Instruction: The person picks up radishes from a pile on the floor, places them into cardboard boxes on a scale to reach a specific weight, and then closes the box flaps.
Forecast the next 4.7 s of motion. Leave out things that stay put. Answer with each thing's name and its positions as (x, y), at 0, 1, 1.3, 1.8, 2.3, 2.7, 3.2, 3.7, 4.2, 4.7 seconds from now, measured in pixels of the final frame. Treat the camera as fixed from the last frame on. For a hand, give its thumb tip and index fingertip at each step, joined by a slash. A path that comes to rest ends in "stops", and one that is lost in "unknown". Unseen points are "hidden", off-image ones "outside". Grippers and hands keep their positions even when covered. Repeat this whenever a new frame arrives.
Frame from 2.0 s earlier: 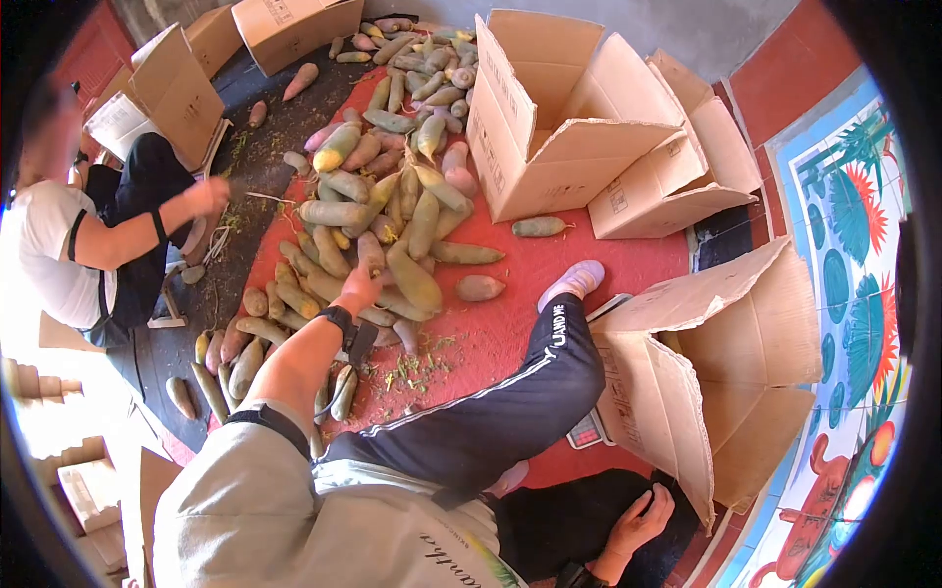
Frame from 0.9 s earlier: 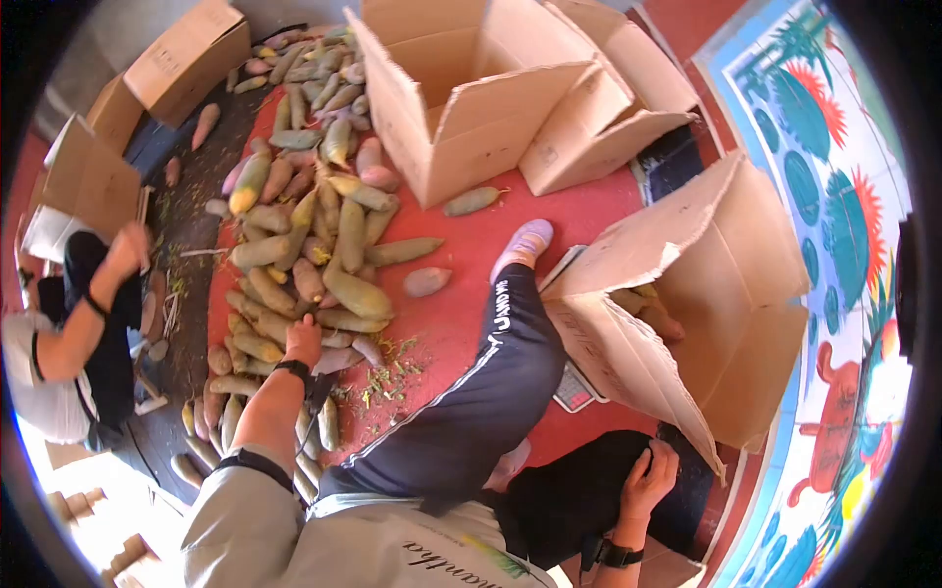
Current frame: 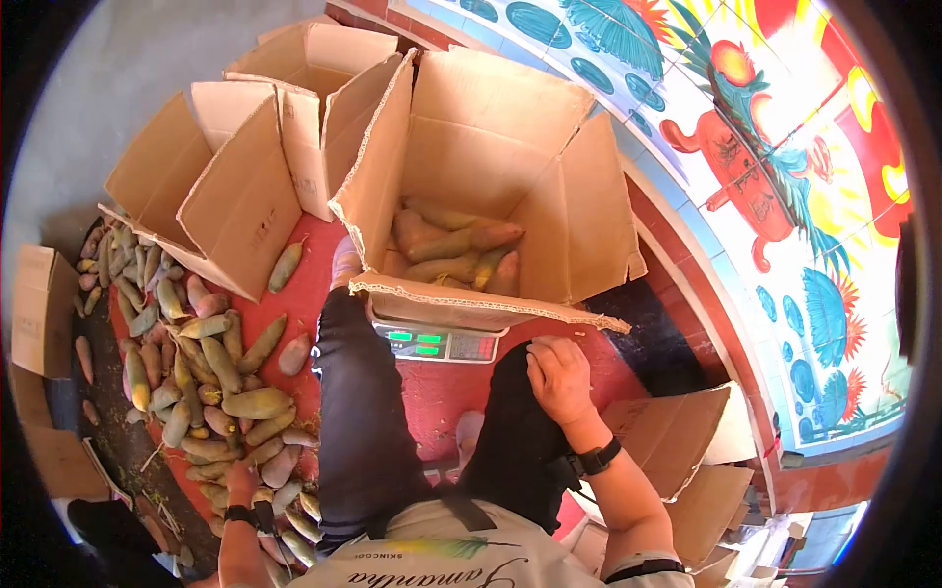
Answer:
plump yellow-green radish: hidden hidden hidden hidden hidden hidden (214, 341) (356, 205) hidden hidden
left hand: (252, 470)/(248, 467) (285, 449)/(285, 443) (273, 441)/(270, 435) (282, 444)/(273, 431) (283, 444)/(277, 439) (277, 442)/(272, 441) (199, 403)/(192, 378) (320, 266)/(352, 236) (212, 356)/(231, 347) (259, 439)/(249, 427)
right hand: (532, 357)/(534, 348) (548, 360)/(554, 355) (545, 361)/(552, 357) (545, 360)/(551, 357) (546, 360)/(553, 357) (547, 360)/(554, 356) (545, 359)/(552, 354) (548, 359)/(554, 353) (552, 356)/(551, 350) (545, 356)/(542, 350)

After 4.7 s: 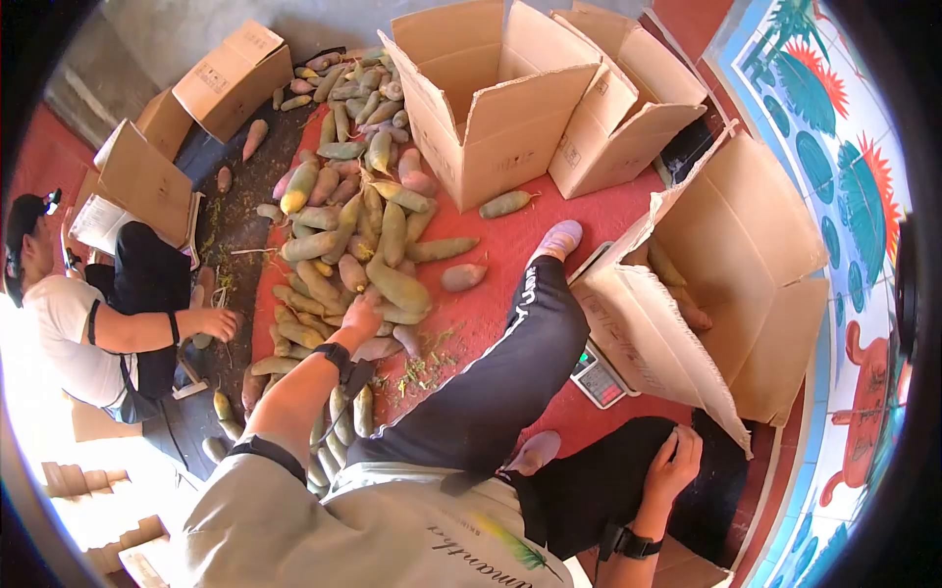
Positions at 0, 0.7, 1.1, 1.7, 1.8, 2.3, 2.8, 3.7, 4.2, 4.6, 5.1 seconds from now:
large thick green radish: (397, 285) (404, 293) (411, 303) (570, 182) (618, 197) (672, 327) stops
left hand: (379, 315)/(377, 299) (386, 307)/(381, 278) (406, 300)/(391, 292) (565, 226)/(565, 206) (635, 235)/(622, 217) (623, 248)/(629, 237) (408, 320)/(412, 317) (377, 351)/(375, 353) (385, 347)/(384, 347) (411, 334)/(410, 332) (434, 323)/(433, 320)
right hand: (676, 435)/(679, 429) (672, 427)/(673, 421) (669, 428)/(674, 423) (675, 437)/(682, 434) (675, 437)/(682, 435) (679, 443)/(687, 438) outside/(769, 575) unknown

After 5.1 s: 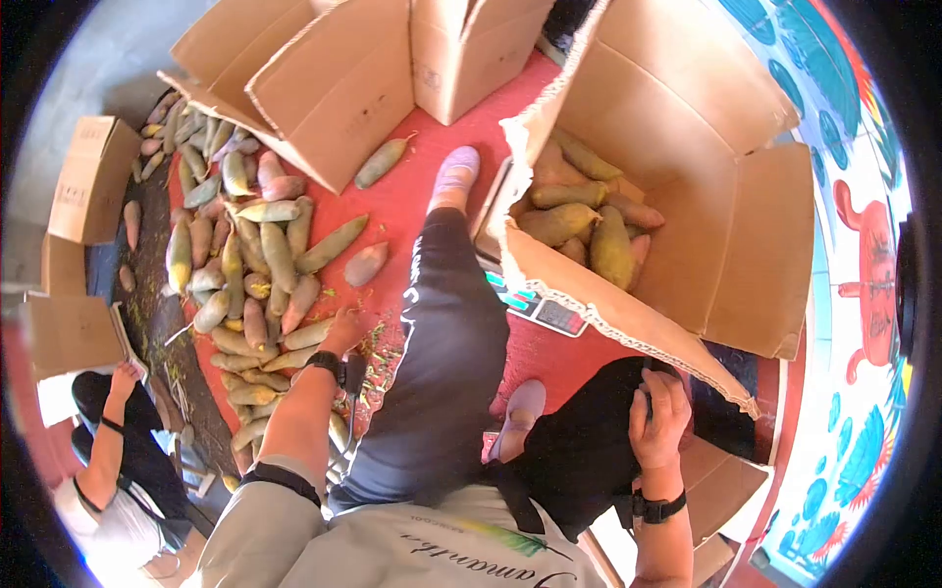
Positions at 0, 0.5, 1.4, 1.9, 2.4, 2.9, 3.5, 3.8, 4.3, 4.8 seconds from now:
slender green radish: (312, 334) (304, 343) (281, 31) (581, 147) stops
short pink radish: (255, 323) (255, 323) (255, 323) (255, 323) (255, 323) (255, 323) (255, 323) (255, 323) (257, 316) (268, 337)
left hand: (363, 322)/(362, 318) (337, 342)/(335, 342) unknown
right hand: (642, 392)/(647, 373) (639, 388)/(643, 376) (636, 400)/(643, 397) (644, 403)/(651, 402) (644, 402)/(651, 399) (638, 397)/(643, 394) (639, 392)/(640, 384) (638, 387)/(640, 380) (635, 384)/(636, 377) (632, 384)/(633, 377)

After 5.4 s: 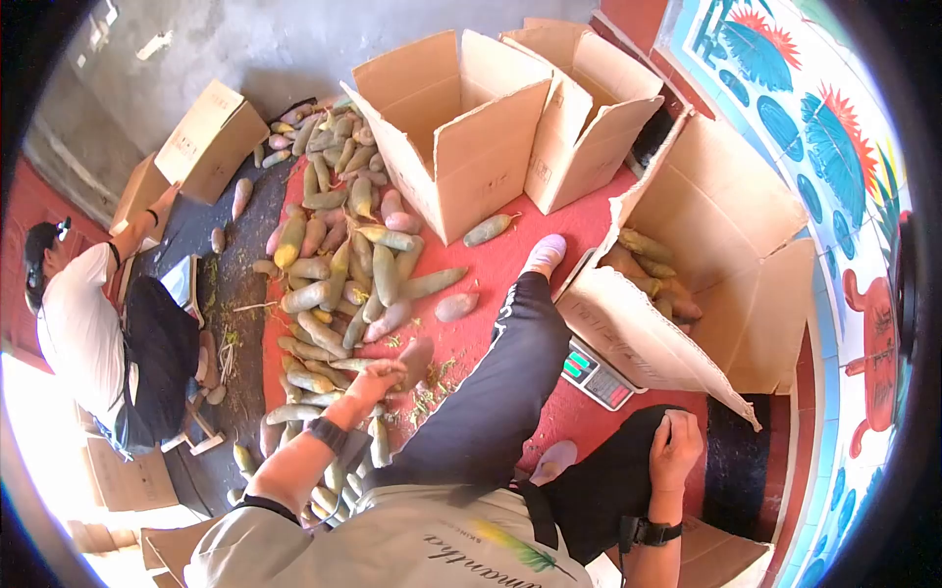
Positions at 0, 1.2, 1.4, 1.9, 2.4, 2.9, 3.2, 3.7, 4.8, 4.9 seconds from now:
short pink radish: (412, 363) (688, 286) stops
left hand: (401, 376)/(405, 371) (431, 321)/(435, 319) (406, 357)/(408, 354) (387, 392)/(385, 393) (394, 359)/(400, 353) (425, 338)/(435, 316) (485, 341)/(490, 311) (565, 391)/(571, 346) (559, 376)/(569, 335) (563, 367)/(575, 326)
right hand: (667, 419)/(669, 414) (672, 424)/(677, 418) (671, 423)/(676, 418) (669, 422)/(674, 417) (677, 425)/(683, 423) (682, 437)/(683, 443) (680, 439)/(683, 444) (686, 450)/(689, 455) (696, 488)/(706, 486) (697, 488)/(709, 485)

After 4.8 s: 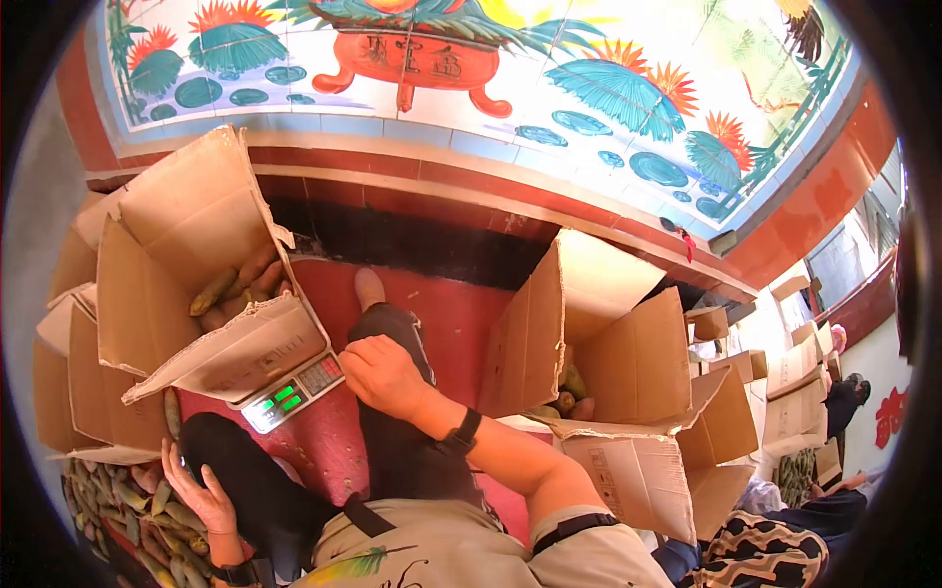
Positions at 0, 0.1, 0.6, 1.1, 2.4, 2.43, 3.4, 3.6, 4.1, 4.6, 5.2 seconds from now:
left hand: (198, 465)/(171, 444) (191, 459)/(165, 438) (192, 443)/(167, 421) (196, 438)/(174, 416) (195, 433)/(176, 413) (195, 433)/(176, 413) (202, 438)/(180, 414) (202, 441)/(178, 418) (198, 447)/(171, 426) (194, 441)/(175, 418) unknown
right hand: (351, 371)/(348, 361) (353, 369)/(349, 357) (340, 369)/(334, 358) (329, 374)/(323, 361) (474, 392)/(477, 388) (474, 396)/(477, 392) (525, 453)/(531, 446) (476, 444)/(476, 432) (468, 409)/(468, 399) (477, 406)/(478, 403) (477, 406)/(478, 405)

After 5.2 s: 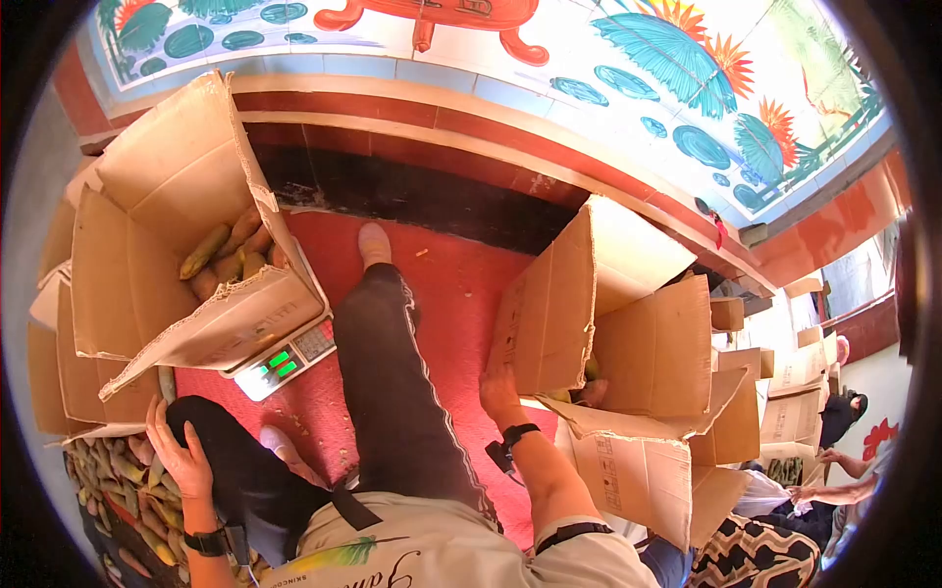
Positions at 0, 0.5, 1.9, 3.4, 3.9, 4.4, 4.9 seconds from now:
right hand: (484, 382)/(485, 380) (474, 370)/(477, 369) (303, 302)/(314, 288) (296, 313)/(316, 297) (314, 302)/(329, 289) stops

